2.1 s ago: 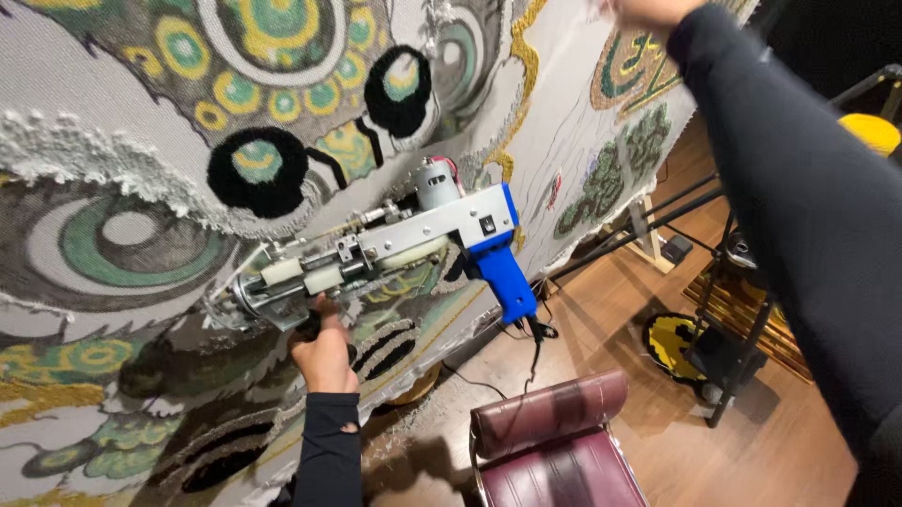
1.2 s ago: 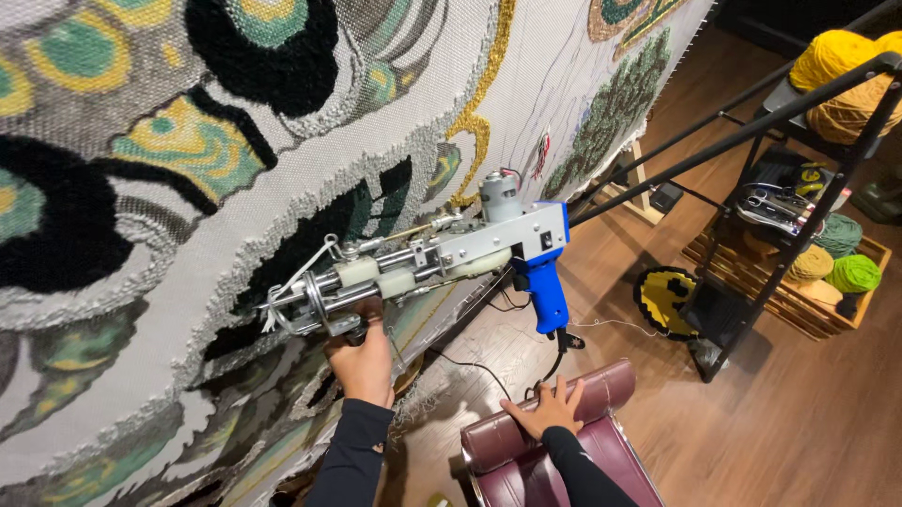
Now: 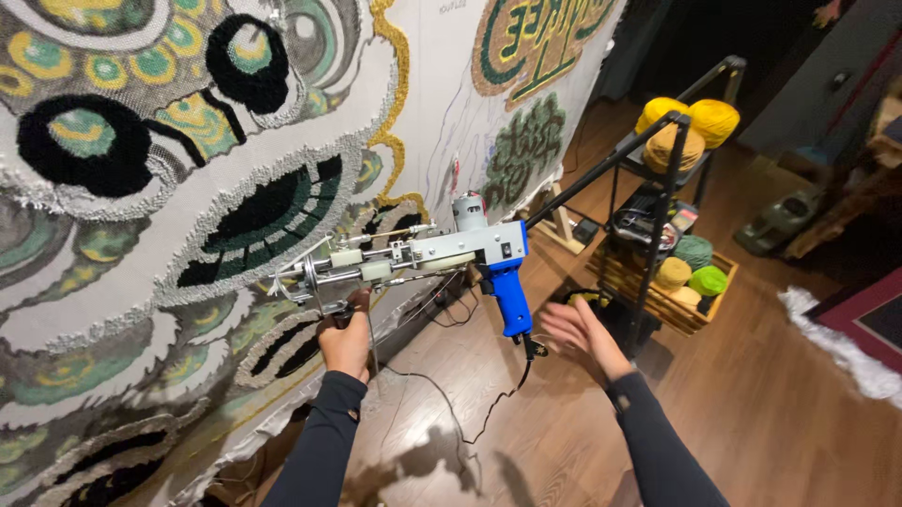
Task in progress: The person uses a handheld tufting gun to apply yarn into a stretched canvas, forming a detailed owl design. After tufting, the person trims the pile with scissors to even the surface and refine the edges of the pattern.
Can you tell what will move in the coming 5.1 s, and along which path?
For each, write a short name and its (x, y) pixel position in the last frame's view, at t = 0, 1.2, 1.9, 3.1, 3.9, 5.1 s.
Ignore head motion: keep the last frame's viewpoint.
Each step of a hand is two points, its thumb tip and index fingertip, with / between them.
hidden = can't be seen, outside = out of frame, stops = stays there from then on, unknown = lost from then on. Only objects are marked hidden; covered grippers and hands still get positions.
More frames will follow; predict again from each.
blue and silver tufting gun: (430, 256) (319, 271) (340, 259) (339, 251) (324, 258) (302, 266)
white yarn strand: hidden (324, 369) (326, 370) (321, 362) (312, 364) (307, 364)
left hand: (364, 294)/(363, 297) (227, 307)/(248, 311) (250, 318)/(256, 314) (247, 308)/(247, 305) (232, 308)/(232, 313) (216, 310)/(216, 311)
right hand: (578, 308)/(549, 316) (395, 289)/(351, 328) (425, 278)/(378, 326) (408, 280)/(371, 320) (379, 289)/(346, 324) (336, 337)/(323, 331)

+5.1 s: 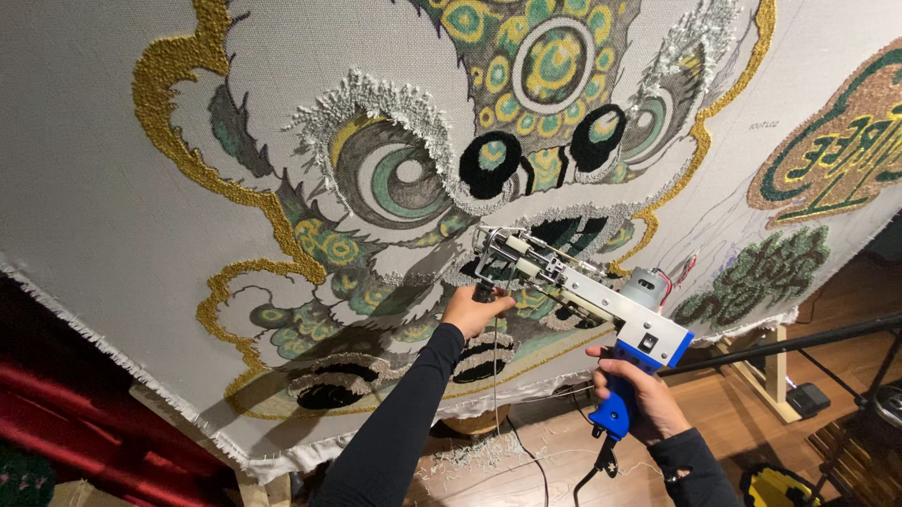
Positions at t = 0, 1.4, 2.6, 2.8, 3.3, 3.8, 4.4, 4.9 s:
blue and silver tufting gun: (592, 296) (573, 289) (544, 278) (544, 277) (544, 275) (546, 272) (549, 272) (554, 273)
white yarn strand: (496, 373) (483, 363) (485, 341) (485, 341) hidden hidden hidden hidden
left hand: (511, 301)/(503, 301) (497, 286)/(482, 288) (459, 259)/(444, 257) (460, 258)/(445, 255) (458, 258)/(446, 254) (461, 255)/(449, 252) (464, 253)/(451, 252) (466, 251)/(456, 249)
right hand: (610, 361)/(590, 352) (581, 356)/(565, 344) (529, 331)/(522, 325) (530, 329)/(522, 326) (531, 327)/(524, 324) (535, 326)/(526, 325) stops

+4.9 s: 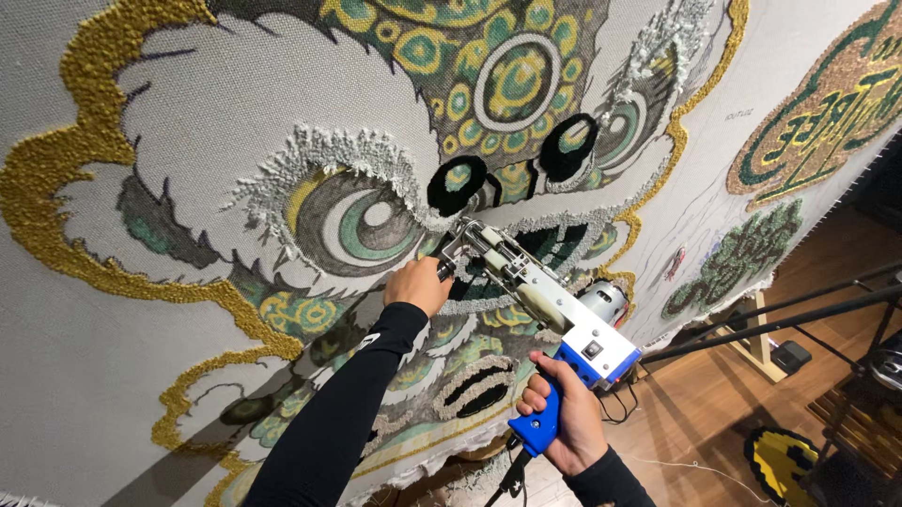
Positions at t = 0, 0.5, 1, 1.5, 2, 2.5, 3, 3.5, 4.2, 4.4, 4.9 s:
blue and silver tufting gun: (550, 296) (553, 292) (556, 291) (558, 289) (562, 290) (562, 289) (556, 289) (555, 286) (613, 286) (633, 283) (654, 288)
white yarn strand: hidden hidden hidden hidden hidden (514, 347) hidden hidden (548, 359) (570, 366) (577, 378)
left hand: (450, 281)/(438, 279) (451, 278)/(441, 277) (456, 275)/(442, 273) (459, 274)/(447, 271) (463, 273)/(454, 271) (470, 269)/(456, 269) (471, 264)/(458, 275) (472, 264)/(460, 271) (552, 289)/(553, 295) (566, 289)/(564, 290) (571, 300)/(563, 288)
right hand: (545, 359)/(533, 359) (549, 357)/(537, 355) (553, 357)/(543, 358) (555, 358)/(542, 353) (558, 355)/(549, 351) (560, 355)/(553, 354) (558, 358)/(554, 357) (558, 359)/(556, 356) (663, 366)/(658, 374) (692, 364)/(692, 381) (712, 371)/(700, 373)

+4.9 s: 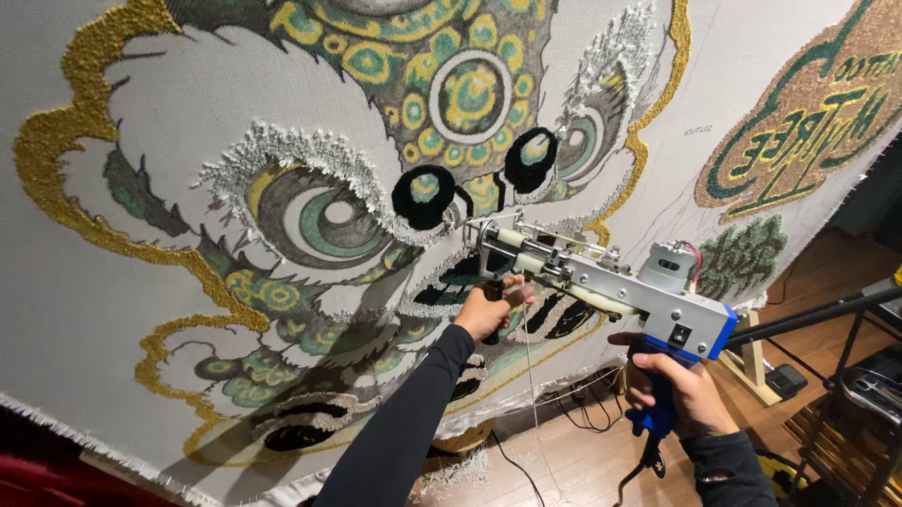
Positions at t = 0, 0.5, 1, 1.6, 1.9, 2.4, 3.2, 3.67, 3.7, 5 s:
blue and silver tufting gun: (599, 282) (563, 294) (546, 283) (539, 279) (517, 273) (504, 271) (499, 267) stops
white yarn strand: (530, 366) (498, 386) (490, 378) (489, 366) (479, 358) (474, 339) (467, 334) (482, 336) (481, 342) (505, 334)
left hand: (526, 292)/(523, 283) (489, 314)/(497, 310) (485, 304)/(489, 305) (482, 295)/(484, 295) (473, 287)/(472, 287) (436, 279)/(427, 283) (426, 275)/(417, 272) (425, 279)/(413, 265) (425, 279)/(413, 266) (417, 276)/(402, 258)
right hand: (641, 358)/(633, 360) (608, 362)/(606, 365) (587, 351)/(576, 347) (574, 346)/(562, 342) (558, 338)/(561, 321) (576, 313)/(567, 268) (561, 322)/(554, 276) (563, 325)/(553, 278) (563, 325)/(553, 278) (545, 325)/(543, 296)

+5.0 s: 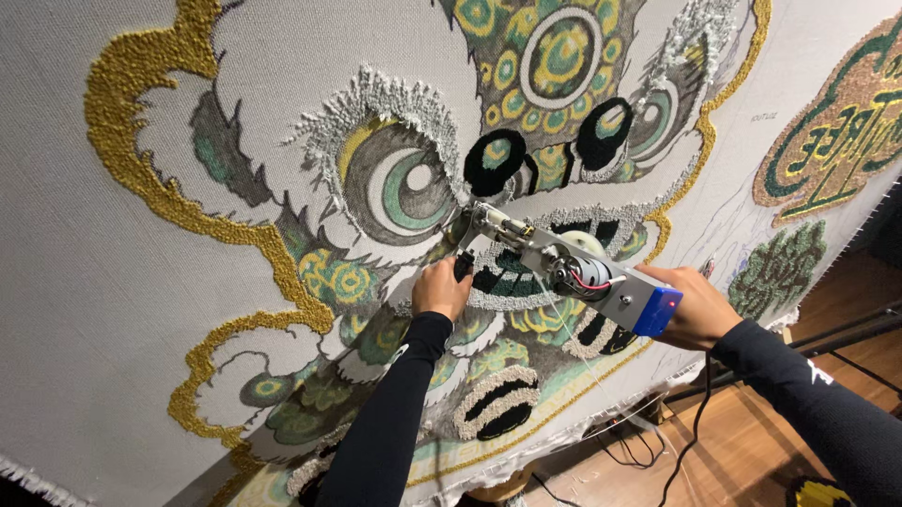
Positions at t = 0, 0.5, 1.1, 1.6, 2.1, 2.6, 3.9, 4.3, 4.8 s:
blue and silver tufting gun: (564, 259) (563, 261) (558, 265) (556, 265) stops
white yarn strand: (571, 338) hidden hidden hidden (663, 398) hidden (602, 421) (638, 421) hidden
left hand: (471, 277)/(453, 260) (467, 277)/(451, 263) (464, 276)/(446, 260) (462, 274)/(446, 266) (459, 276)/(444, 268) (457, 274)/(442, 268) (450, 277)/(437, 263) stops
right hand: (636, 318)/(631, 286) (633, 319)/(624, 285) (629, 322)/(621, 285) (627, 323)/(617, 286) (626, 325)/(621, 293) (624, 329)/(615, 290) (609, 340)/(602, 317) (603, 348)/(599, 327) (600, 350)/(595, 330)

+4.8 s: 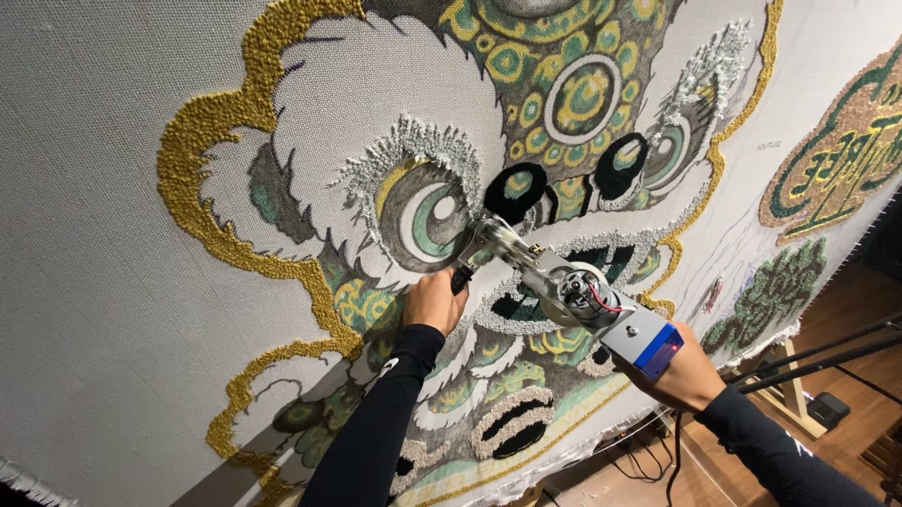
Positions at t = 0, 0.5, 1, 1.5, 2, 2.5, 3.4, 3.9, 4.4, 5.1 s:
blue and silver tufting gun: (567, 284) (568, 285) (569, 285) (598, 284) (660, 286) (703, 293) (640, 260) (492, 311) (520, 380) (624, 307)
white yarn strand: hidden hidden hidden (632, 377) (677, 385) (694, 420) (712, 375) (730, 405) (721, 164) (609, 452)
left hand: (465, 288)/(452, 277) (467, 288)/(452, 279) (469, 288)/(454, 279) (527, 291)/(501, 291) (600, 305)/(591, 302) (644, 321)/(643, 321) (579, 311)/(592, 311) (442, 340)/(446, 350) (442, 379)/(444, 394) (543, 314)/(544, 313)
right hand: (616, 362)/(611, 343) (614, 356)/(610, 338) (614, 359)/(612, 339) (651, 363)/(639, 337) (746, 367)/(718, 334) (806, 364)/(801, 375) (805, 437)/(826, 444) outside/(864, 260) (785, 69)/(765, 73) (791, 394)/(737, 358)

